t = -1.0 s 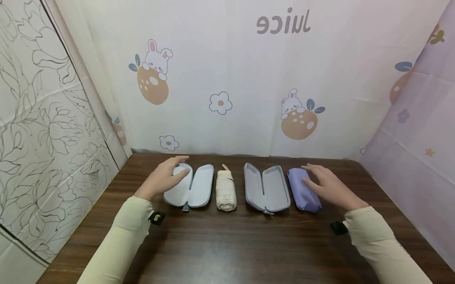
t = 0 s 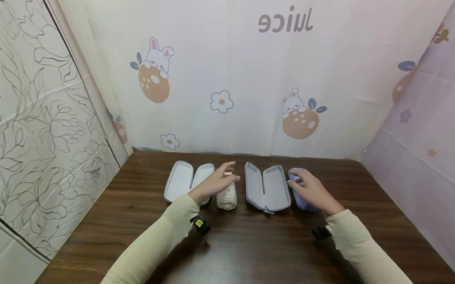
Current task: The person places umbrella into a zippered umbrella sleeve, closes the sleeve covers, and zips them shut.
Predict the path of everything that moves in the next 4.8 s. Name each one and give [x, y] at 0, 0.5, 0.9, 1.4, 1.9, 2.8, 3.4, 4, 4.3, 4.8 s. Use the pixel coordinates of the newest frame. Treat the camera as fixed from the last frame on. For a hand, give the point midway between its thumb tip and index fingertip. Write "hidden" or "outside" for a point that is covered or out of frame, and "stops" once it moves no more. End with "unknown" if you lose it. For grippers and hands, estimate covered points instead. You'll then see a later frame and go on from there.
folded purple umbrella: [302, 189] [302, 189] [302, 189] [302, 189] [302, 189] [305, 190] [305, 189] [303, 188] [305, 187] [300, 179]
left hand: [244, 169] [252, 176] [259, 181] [262, 183] [260, 178] stops
right hand: [297, 177] [294, 179] [293, 181] [293, 183] [290, 186] [313, 178] [316, 184] [312, 188] [313, 185] [309, 176]

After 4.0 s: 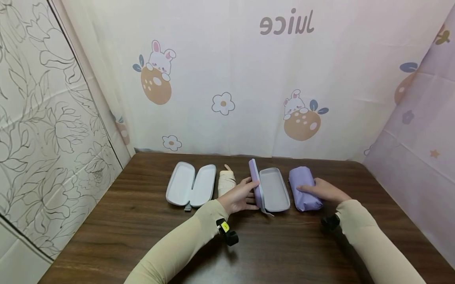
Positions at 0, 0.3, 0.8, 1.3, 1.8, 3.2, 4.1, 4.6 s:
folded purple umbrella: [305, 189] [306, 188] [302, 181] [285, 182] [276, 186] [279, 190] hidden hidden
left hand: [262, 180] [262, 180] [262, 180] [263, 180] [263, 180] [271, 179] [283, 187] [284, 189]
right hand: [313, 189] [315, 187] [311, 177] [294, 178] [286, 180] [289, 185] [293, 186] [293, 185]

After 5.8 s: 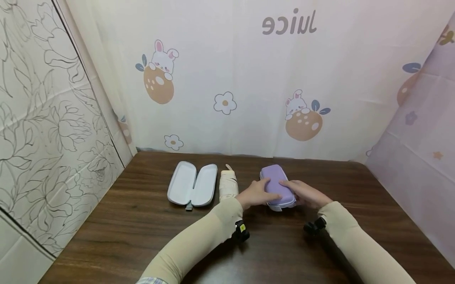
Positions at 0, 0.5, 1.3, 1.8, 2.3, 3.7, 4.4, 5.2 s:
purple zippered umbrella case: [278, 186] [280, 184] [278, 180] [278, 182] [274, 181] [256, 168] [259, 167] [258, 161]
left hand: [283, 188] [279, 186] [268, 180] [274, 180] [269, 180] [258, 170] [265, 170] [267, 172]
right hand: [287, 186] [290, 182] [290, 176] [287, 172] [283, 169] [270, 172] [273, 169] [270, 167]

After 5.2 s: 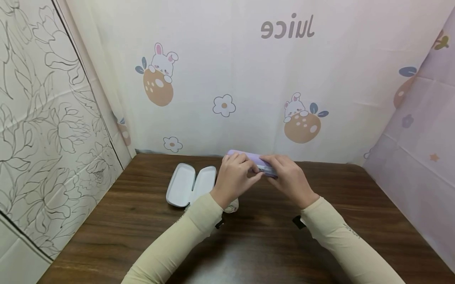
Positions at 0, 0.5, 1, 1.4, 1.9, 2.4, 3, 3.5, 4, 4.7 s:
left hand: [265, 174] [265, 171] [259, 169] [256, 167] [253, 166] [248, 164] [246, 162] [245, 161] [242, 158] [238, 155]
right hand: [269, 168] [271, 167] [274, 167] [275, 167] [276, 166] [278, 165] [279, 164] [280, 163] stops

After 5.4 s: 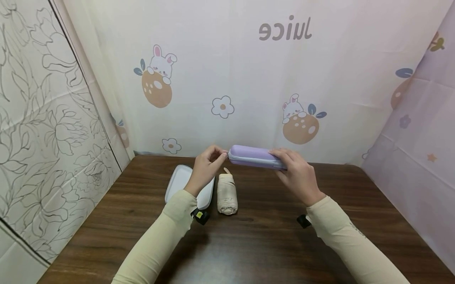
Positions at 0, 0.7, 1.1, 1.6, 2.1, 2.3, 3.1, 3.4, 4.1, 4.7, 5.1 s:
left hand: [232, 156] [242, 158] [250, 159] [259, 160] [263, 162] [263, 165] [260, 164] [258, 165] [260, 166] [259, 162] [255, 160]
right hand: [279, 162] [281, 162] [281, 160] [270, 160] [269, 160] [270, 158] [271, 158] [272, 158] [273, 157] [275, 156] [277, 156]

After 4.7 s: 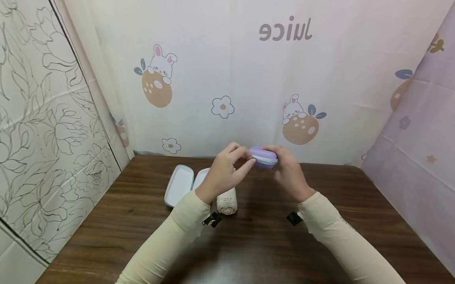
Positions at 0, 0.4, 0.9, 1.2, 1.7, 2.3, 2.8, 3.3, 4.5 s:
left hand: [259, 163] [254, 161] [253, 159] [253, 159] [250, 159] [249, 157] [249, 157] [250, 157] [254, 161]

